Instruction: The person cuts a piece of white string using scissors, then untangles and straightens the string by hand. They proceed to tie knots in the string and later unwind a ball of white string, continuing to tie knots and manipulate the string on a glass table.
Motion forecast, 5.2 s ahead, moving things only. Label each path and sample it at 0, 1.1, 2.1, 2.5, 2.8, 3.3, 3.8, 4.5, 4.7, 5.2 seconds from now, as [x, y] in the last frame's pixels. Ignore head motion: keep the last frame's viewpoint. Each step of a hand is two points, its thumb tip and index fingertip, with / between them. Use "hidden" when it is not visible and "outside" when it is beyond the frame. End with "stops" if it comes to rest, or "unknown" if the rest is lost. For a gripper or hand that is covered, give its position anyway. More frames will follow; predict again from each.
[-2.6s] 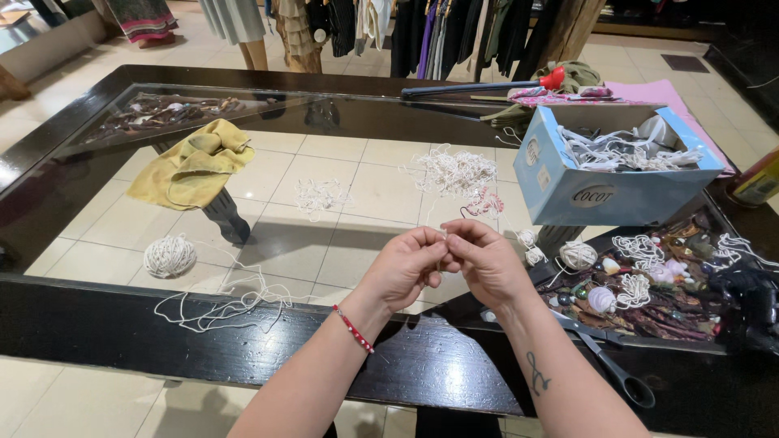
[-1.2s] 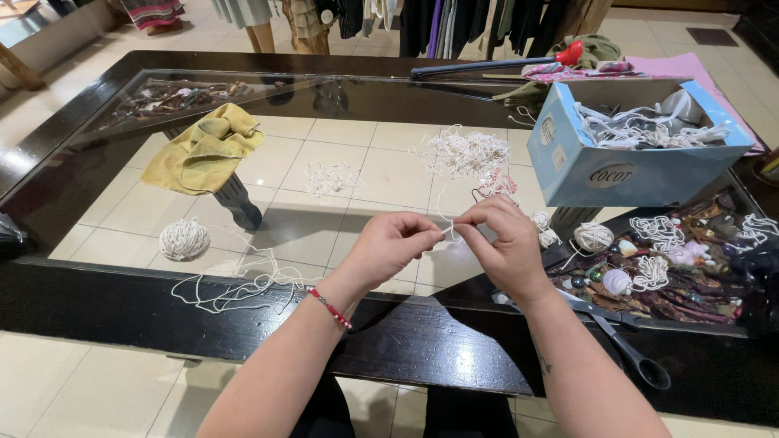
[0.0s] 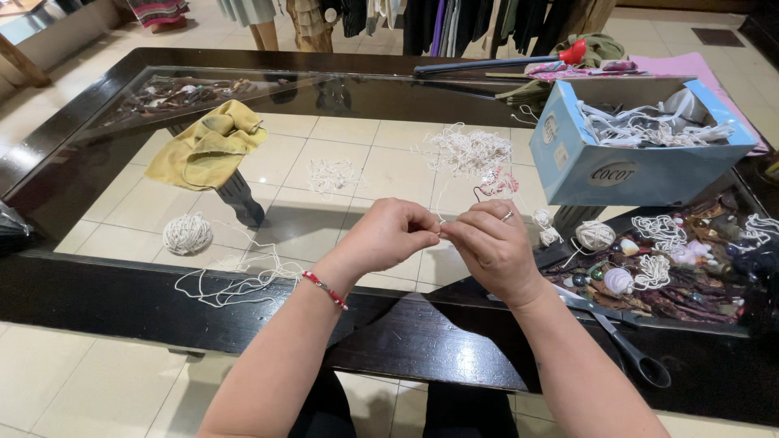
left hand: [432, 240]/[439, 239] [436, 231]/[445, 233] [439, 229]/[443, 228] [439, 227]/[440, 228] [443, 230]/[445, 231] [441, 226]/[444, 227] [439, 227]/[441, 228] [435, 230]/[436, 229] stops

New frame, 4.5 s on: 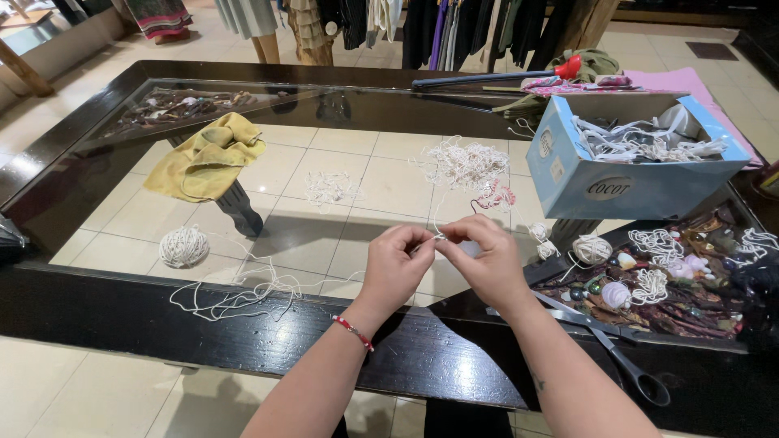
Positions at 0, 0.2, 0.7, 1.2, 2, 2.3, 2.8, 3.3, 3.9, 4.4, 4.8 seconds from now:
large ball of white string: [184, 247] [184, 247] [184, 247] [184, 247] [184, 247] [221, 240] [298, 224] [345, 194] [425, 232] [404, 226] [384, 198]
loose strand of white string: [437, 237] [439, 236] [438, 236] [436, 243] [409, 267] [405, 250] [396, 254] [424, 251] [444, 276] [445, 292] [447, 329]
left hand: [431, 243]/[433, 242] [435, 243]/[436, 241] [429, 241]/[434, 237] [437, 242]/[444, 241] [390, 272]/[399, 273] [225, 229]/[185, 203] [303, 249]/[291, 200] [352, 224]/[342, 158] [421, 269]/[415, 193] [390, 255]/[414, 191] [398, 224]/[374, 158]
right hand: [439, 240]/[442, 228] [444, 234]/[440, 231] [446, 231]/[441, 231] [441, 245]/[436, 235] [425, 271]/[424, 266] [478, 222]/[474, 205] [397, 219]/[389, 188] [430, 199]/[415, 206] [426, 197]/[413, 202] [423, 194]/[424, 210] [393, 251]/[400, 269]

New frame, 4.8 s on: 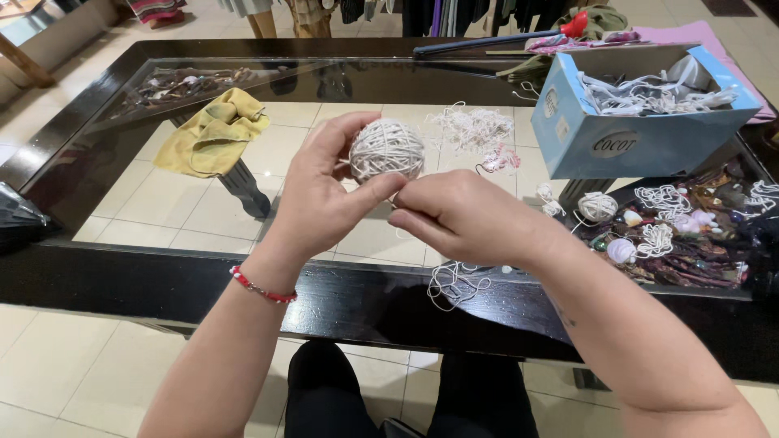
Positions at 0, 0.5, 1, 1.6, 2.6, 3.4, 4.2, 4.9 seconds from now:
large ball of white string: [387, 153] [351, 152] [349, 176] [281, 172] [322, 162] [343, 179] [324, 250] [65, 196]
loose strand of white string: [453, 280] [451, 275] [363, 224] [390, 269] [353, 228] [368, 220] [428, 197] [289, 191]
left hand: [401, 178]/[375, 114] [355, 191]/[334, 130] [356, 216]/[348, 155] [307, 215]/[274, 139] [331, 207]/[306, 149] [348, 218]/[324, 148] [326, 282]/[328, 214] [31, 234]/[77, 163]
right hand: [398, 205]/[405, 224] [382, 216]/[385, 223] [371, 223]/[379, 226] [351, 207]/[360, 216] [357, 245]/[372, 247] [369, 238]/[370, 240] [364, 240]/[362, 241] [426, 195]/[403, 177]

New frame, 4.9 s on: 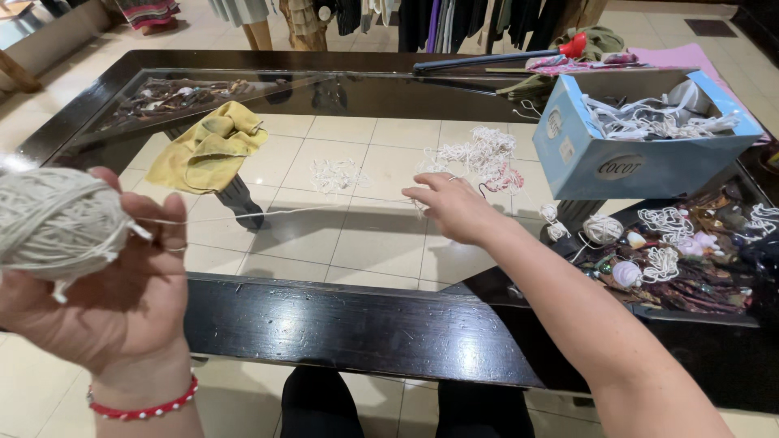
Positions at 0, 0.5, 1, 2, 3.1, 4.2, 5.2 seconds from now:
large ball of white string: [58, 223] hidden hidden [328, 248] [342, 274] [107, 257] outside
loose strand of white string: [292, 211] [273, 242] [258, 266] [429, 235] [438, 217] [369, 233] [319, 270]
right hand: [429, 212]/[406, 193] [500, 116]/[495, 114] [521, 112]/[523, 84] [358, 316]/[373, 313] [363, 272]/[369, 269] [369, 284]/[367, 249] [330, 255]/[340, 252]

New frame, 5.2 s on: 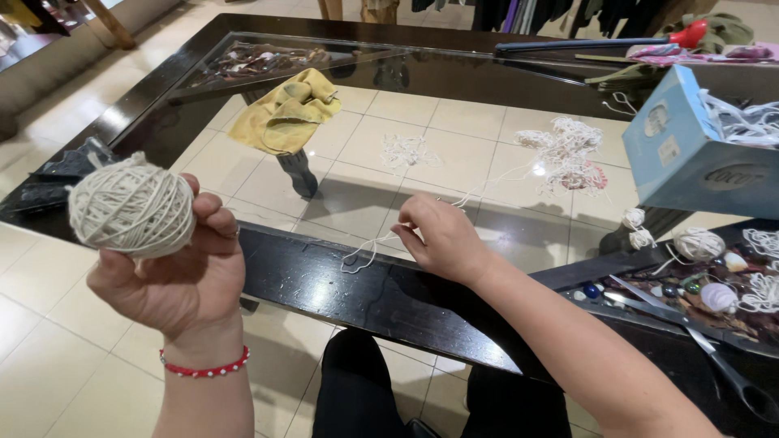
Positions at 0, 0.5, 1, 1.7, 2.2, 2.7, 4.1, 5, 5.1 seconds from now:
large ball of white string: [131, 209] [96, 205] [373, 152] [315, 170] [279, 203] [350, 160] [298, 209] stops
loose strand of white string: [383, 238] [365, 251] [406, 221] [422, 217] [431, 223] [401, 226] [472, 197] [539, 191] [552, 192]
left hand: [111, 253]/[156, 177] [55, 259]/[79, 149] [395, 186]/[364, 127] [293, 206]/[317, 114] [278, 209]/[273, 188] [343, 168]/[358, 137] [384, 256]/[396, 253] [533, 212]/[535, 174] [547, 204]/[548, 179]
right hand: [396, 226]/[406, 224] [385, 202]/[381, 177] [419, 236]/[436, 247] [424, 223]/[415, 233] [441, 236]/[438, 233] [383, 234]/[363, 217] [491, 213]/[487, 204] [547, 193]/[552, 198] [564, 182]/[564, 192]

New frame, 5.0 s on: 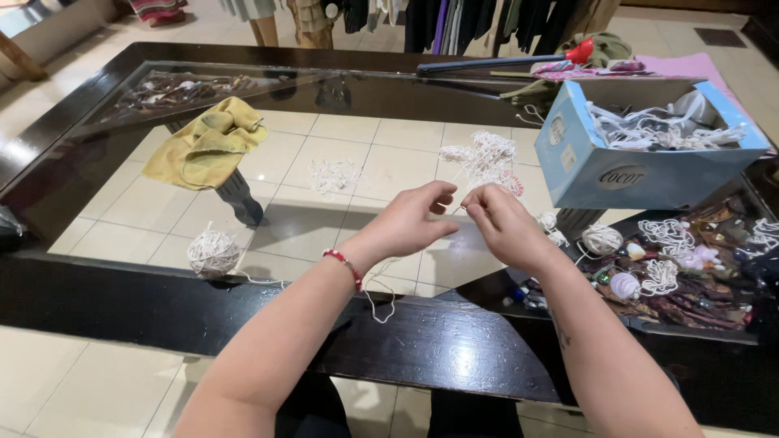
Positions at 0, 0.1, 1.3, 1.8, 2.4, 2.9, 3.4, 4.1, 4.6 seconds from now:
tangled clump of white string: [484, 157] [484, 157] [484, 179] [494, 151] [516, 143] [516, 143] [516, 143] [425, 177] [478, 100]
loose strand of white string: [460, 207] [471, 207] [405, 55] [469, 69] [476, 104] [549, 49] [469, 83] [447, 41] [430, 9]
right hand: [467, 208]/[473, 212] [480, 197]/[483, 206] [490, 190]/[490, 203] [531, 120]/[508, 113] [592, 46]/[592, 58] outside/[703, 11] [506, 147]/[511, 141] [430, 159]/[435, 163] [498, 52]/[492, 61]

